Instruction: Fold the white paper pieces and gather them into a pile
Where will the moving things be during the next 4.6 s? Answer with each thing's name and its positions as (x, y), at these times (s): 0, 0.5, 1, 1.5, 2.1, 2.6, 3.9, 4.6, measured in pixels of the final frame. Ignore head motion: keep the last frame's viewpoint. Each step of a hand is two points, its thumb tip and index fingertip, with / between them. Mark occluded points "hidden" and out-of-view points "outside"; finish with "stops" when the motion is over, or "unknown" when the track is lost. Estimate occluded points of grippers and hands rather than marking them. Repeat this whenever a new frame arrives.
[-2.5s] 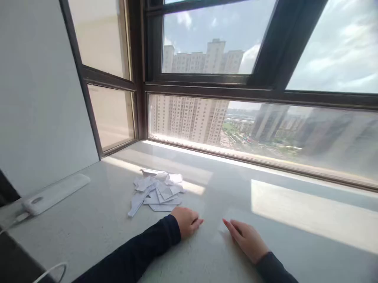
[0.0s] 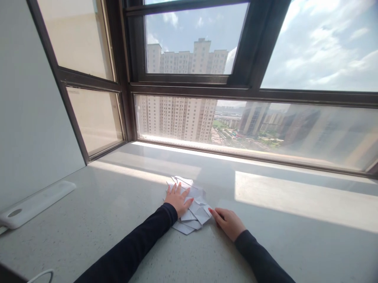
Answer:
left hand: (193, 201)/(189, 188) (189, 202)/(183, 210) (189, 211)/(182, 217) stops

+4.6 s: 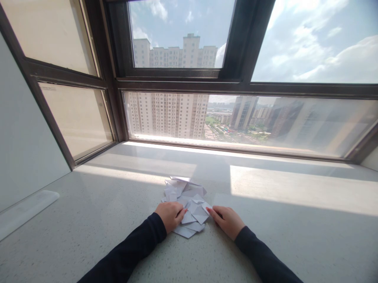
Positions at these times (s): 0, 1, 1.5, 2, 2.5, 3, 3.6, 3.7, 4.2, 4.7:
square folded white paper: (200, 211) (200, 211) (200, 211) (200, 211) (200, 211) (202, 210) (209, 202) (209, 201) (195, 209) (183, 192)
left hand: (186, 211)/(180, 218) (186, 211)/(180, 217) (186, 211)/(180, 217) (186, 210)/(180, 217) (187, 211)/(180, 218) (177, 194)/(173, 203) (175, 193)/(173, 195) (175, 194)/(173, 194) (193, 208)/(190, 205) (183, 193)/(175, 185)
right hand: (208, 208)/(216, 223) (208, 209)/(216, 223) (207, 209)/(216, 223) (208, 209)/(216, 223) (208, 209)/(216, 223) (207, 208)/(213, 206) (217, 198)/(219, 197) (218, 197)/(220, 197) (208, 201)/(207, 201) (201, 209)/(206, 213)

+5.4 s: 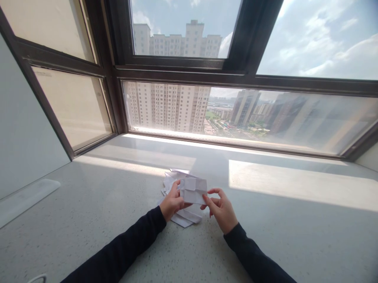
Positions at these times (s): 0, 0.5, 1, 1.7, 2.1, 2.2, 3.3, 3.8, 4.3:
square folded white paper: (190, 189) (195, 196) (211, 191) (214, 193) (213, 194) (213, 193) (208, 198) (201, 204) (199, 201)
square folded white paper: (196, 191) (195, 196) (212, 191) (214, 193) (213, 194) (213, 193) (208, 198) (201, 204) (199, 201)
square folded white paper: hidden hidden hidden hidden hidden hidden (185, 192) (193, 191) (197, 199)
left hand: (189, 203)/(185, 182) (192, 197)/(190, 184) (180, 199)/(181, 181) (174, 190)/(174, 175) (161, 177)/(165, 174) (160, 177)/(164, 171) (184, 184)/(185, 182) (189, 189)/(194, 185) (195, 199)/(197, 186)
right hand: (205, 196)/(208, 196) (201, 199)/(207, 195) (216, 190)/(217, 189) (218, 189)/(217, 185) (217, 189)/(216, 187) (217, 189)/(216, 187) (213, 195)/(211, 192) (204, 198)/(202, 197) (202, 198)/(205, 188)

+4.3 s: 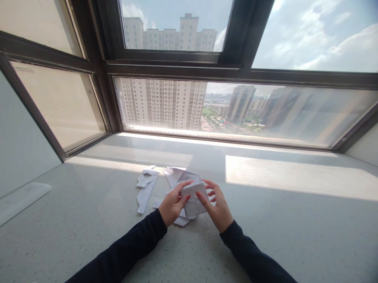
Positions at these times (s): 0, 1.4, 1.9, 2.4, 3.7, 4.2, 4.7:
square folded white paper: (195, 199) (232, 176) stops
square folded white paper: (195, 199) (232, 176) stops
small notched white origami: hidden (177, 196) (190, 186) (191, 188) (192, 192) (193, 195) (193, 195)
small notched white origami: (144, 181) (144, 181) (144, 181) (143, 178) (186, 190) (192, 195) (192, 194)
small notched white origami: (150, 171) (150, 171) (150, 171) (150, 171) (150, 171) (151, 171) (144, 183)
left hand: (191, 197)/(193, 183) (176, 189)/(168, 189) (182, 189)/(180, 194) (150, 182)/(141, 179) (188, 198)/(188, 179) (153, 177)/(154, 175) (149, 180)/(135, 176)
right hand: (198, 195)/(202, 185) (217, 177)/(216, 176) (194, 194)/(194, 198) (195, 193)/(196, 197) (192, 195)/(194, 196) (195, 196)/(197, 199) (194, 197)/(196, 200)

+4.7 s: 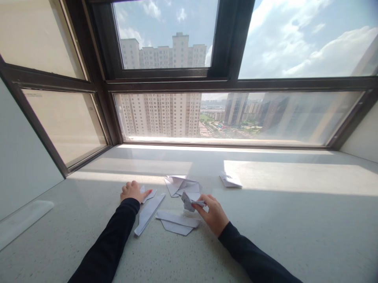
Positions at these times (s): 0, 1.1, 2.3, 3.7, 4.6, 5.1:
small notched white origami: (193, 202) (190, 197) (193, 202) (238, 197) stops
small notched white origami: (193, 202) (190, 197) (193, 202) (238, 197) hidden hidden
small notched white origami: (145, 193) (186, 193) (193, 202) (238, 197) hidden hidden
white paper boat: (149, 213) (149, 213) (149, 213) (148, 215) (161, 179) (186, 191)
white paper boat: (177, 223) (177, 223) (177, 223) (177, 223) (178, 220) (189, 197)
left hand: (150, 190)/(136, 188) (190, 205)/(191, 195) (185, 202)/(185, 199) (159, 197)/(151, 195) (160, 180)/(153, 177) (191, 209)/(191, 197)
right hand: (195, 205)/(197, 208) (192, 205)/(195, 205) (193, 207)/(193, 208) (241, 197)/(247, 187) (189, 221)/(192, 218) (197, 203)/(201, 209)

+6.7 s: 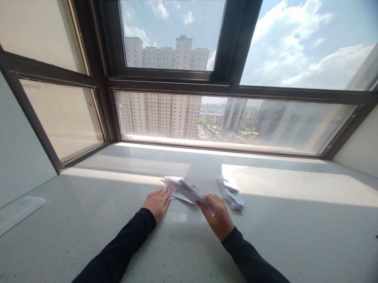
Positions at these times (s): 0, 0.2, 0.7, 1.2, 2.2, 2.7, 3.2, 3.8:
white paper boat: (192, 194) (184, 208) (190, 210) (185, 219) (184, 214) (178, 211) (178, 215) (182, 213)
white paper boat: (192, 194) (184, 208) (190, 210) (185, 220) (183, 214) (177, 211) (177, 214) (182, 213)
long folded white paper: hidden (175, 181) (175, 181) (175, 181) (175, 181) (176, 181) (173, 167) (181, 211)
left hand: (169, 200)/(172, 193) (165, 196)/(169, 191) (186, 214)/(186, 206) (183, 211)/(178, 212) (184, 213)/(181, 215) (177, 189)/(173, 180) (169, 170)/(167, 170) (182, 216)/(184, 212)
right hand: (198, 205)/(198, 207) (194, 212)/(195, 213) (192, 213)/(192, 208) (187, 232)/(187, 208) (195, 219)/(187, 216) (193, 214)/(186, 211) (192, 217)/(185, 207) (189, 216)/(189, 216)

